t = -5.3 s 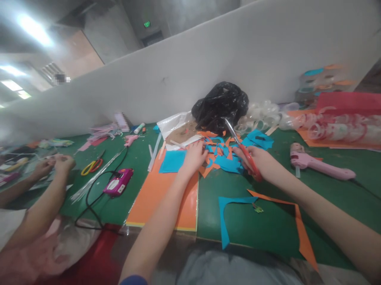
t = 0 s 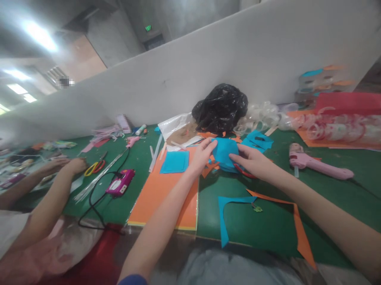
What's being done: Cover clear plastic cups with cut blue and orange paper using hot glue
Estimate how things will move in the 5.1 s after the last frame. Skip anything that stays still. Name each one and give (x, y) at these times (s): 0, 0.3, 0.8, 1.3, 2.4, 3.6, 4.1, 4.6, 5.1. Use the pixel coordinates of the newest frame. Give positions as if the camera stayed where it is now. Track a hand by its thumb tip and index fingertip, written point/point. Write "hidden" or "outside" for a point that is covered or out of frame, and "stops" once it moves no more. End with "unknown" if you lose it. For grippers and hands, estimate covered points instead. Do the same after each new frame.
pink hot glue gun: (313, 164) (313, 164) (313, 164) (313, 164) (313, 164) (313, 164) (301, 160) (260, 145) (244, 146)
blue paper square: (226, 150) (224, 149) (212, 142) (214, 145) (222, 175) stops
clear plastic cup: hidden hidden hidden hidden (239, 131) (220, 145) (222, 145) (229, 147) (231, 146)
left hand: (220, 140)/(215, 148) (218, 138)/(212, 148) (203, 137)/(204, 145) (204, 138)/(205, 144) (219, 155)/(215, 156) (225, 147)/(221, 139) (224, 150)/(221, 141) (231, 151)/(230, 143) (233, 151)/(227, 146)
right hand: (226, 155)/(222, 153) (226, 157)/(222, 152) (227, 153)/(229, 156) (271, 128)/(269, 122) (239, 135)/(241, 137) unknown

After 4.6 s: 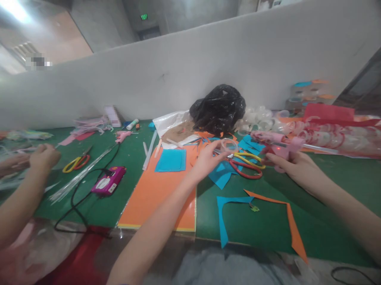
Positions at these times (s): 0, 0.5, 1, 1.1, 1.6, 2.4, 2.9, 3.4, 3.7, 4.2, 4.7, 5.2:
pink hot glue gun: (281, 146) (273, 146) (267, 147) (267, 148) (266, 147) (265, 147) (271, 146) (269, 149) (268, 149) stops
clear plastic cup: (228, 147) (230, 147) (232, 148) (232, 149) (233, 148) (232, 148) (227, 143) (223, 141) stops
left hand: (231, 151)/(230, 144) (232, 151)/(226, 146) (233, 152)/(228, 148) (233, 152)/(228, 148) (233, 152)/(228, 147) (232, 153)/(227, 147) (227, 148)/(222, 144) (225, 147)/(218, 142) (225, 147)/(219, 143) (225, 147)/(219, 143) (226, 147)/(220, 142) (224, 146)/(219, 139)
right hand: (265, 155)/(266, 159) (252, 155)/(261, 167) (251, 155)/(260, 167) (251, 156)/(259, 165) (251, 156)/(262, 166) (252, 156)/(262, 169) (257, 153)/(260, 164) (254, 155)/(266, 172) (255, 155)/(268, 173) (255, 156)/(266, 172) (255, 156)/(267, 172) (256, 155)/(265, 170)

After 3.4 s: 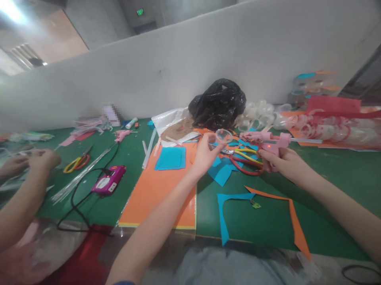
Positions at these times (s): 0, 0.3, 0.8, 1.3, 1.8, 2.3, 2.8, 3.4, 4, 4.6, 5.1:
clear plastic cup: (223, 137) (223, 137) (223, 137) (223, 138) (222, 136) (220, 137) (220, 137) (221, 136) (221, 137) (224, 140) (228, 145)
left hand: (225, 143)/(218, 139) (225, 143)/(219, 139) (225, 143)/(219, 139) (226, 143)/(219, 139) (224, 142)/(218, 136) (223, 143)/(219, 135) (222, 143)/(219, 135) (224, 142)/(219, 136) (223, 142)/(219, 136) (225, 145)/(221, 137) (231, 151)/(228, 141)

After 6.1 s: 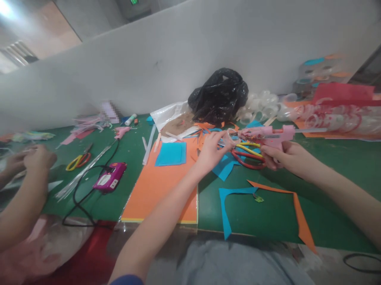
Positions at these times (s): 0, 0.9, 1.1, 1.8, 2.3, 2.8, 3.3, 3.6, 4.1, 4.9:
pink hot glue gun: (271, 136) hidden (316, 115) (314, 117) (314, 118) (315, 121) (299, 141) (303, 144) stops
blue paper square: (224, 167) (224, 167) (224, 167) (224, 167) (224, 167) (224, 167) (224, 167) (224, 167) (224, 167) (235, 143)
clear plastic cup: (230, 139) (213, 138) (218, 150) (222, 161) (222, 161) (221, 160) (221, 163) (221, 163) (221, 163) (233, 144)
left hand: (232, 145)/(231, 134) (218, 143)/(214, 135) (219, 155)/(221, 145) (220, 168)/(225, 159) (220, 168)/(225, 160) (219, 168)/(225, 159) (229, 161)/(220, 155) (228, 160)/(215, 155) (227, 164)/(219, 159) (238, 153)/(236, 137)
right hand: (257, 147)/(274, 167) (276, 132)/(282, 144) (276, 130)/(286, 142) (278, 130)/(280, 142) (276, 130)/(274, 138) (290, 132)/(292, 132) (289, 149)/(297, 142) (294, 143)/(296, 133) (274, 146)/(266, 143) (231, 147)/(234, 144)

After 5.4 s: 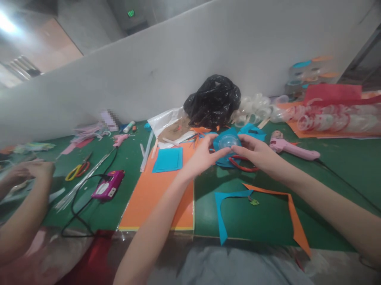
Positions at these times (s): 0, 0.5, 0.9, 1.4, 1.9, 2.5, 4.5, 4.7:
red and yellow handled scissors: (241, 160) (241, 160) (241, 160) (241, 160) (241, 160) (239, 154) (243, 150) (243, 149)
blue paper square: (226, 142) (226, 143) (225, 143) (225, 144) (223, 141) (216, 136) (206, 126) (207, 126)
clear plastic cup: (227, 144) (227, 144) (226, 144) (226, 144) (225, 142) (218, 137) (208, 126) (209, 126)
left hand: (231, 149)/(221, 137) (230, 148)/(221, 137) (229, 148)/(221, 139) (229, 148)/(220, 139) (229, 145)/(221, 138) (220, 138)/(216, 134) (205, 126)/(198, 125) (206, 126)/(199, 126)
right hand: (229, 147)/(227, 142) (229, 150)/(230, 143) (228, 151)/(229, 145) (229, 151)/(229, 146) (231, 146)/(231, 140) (239, 157)/(245, 154) (233, 151)/(242, 156) (231, 152)/(242, 157)

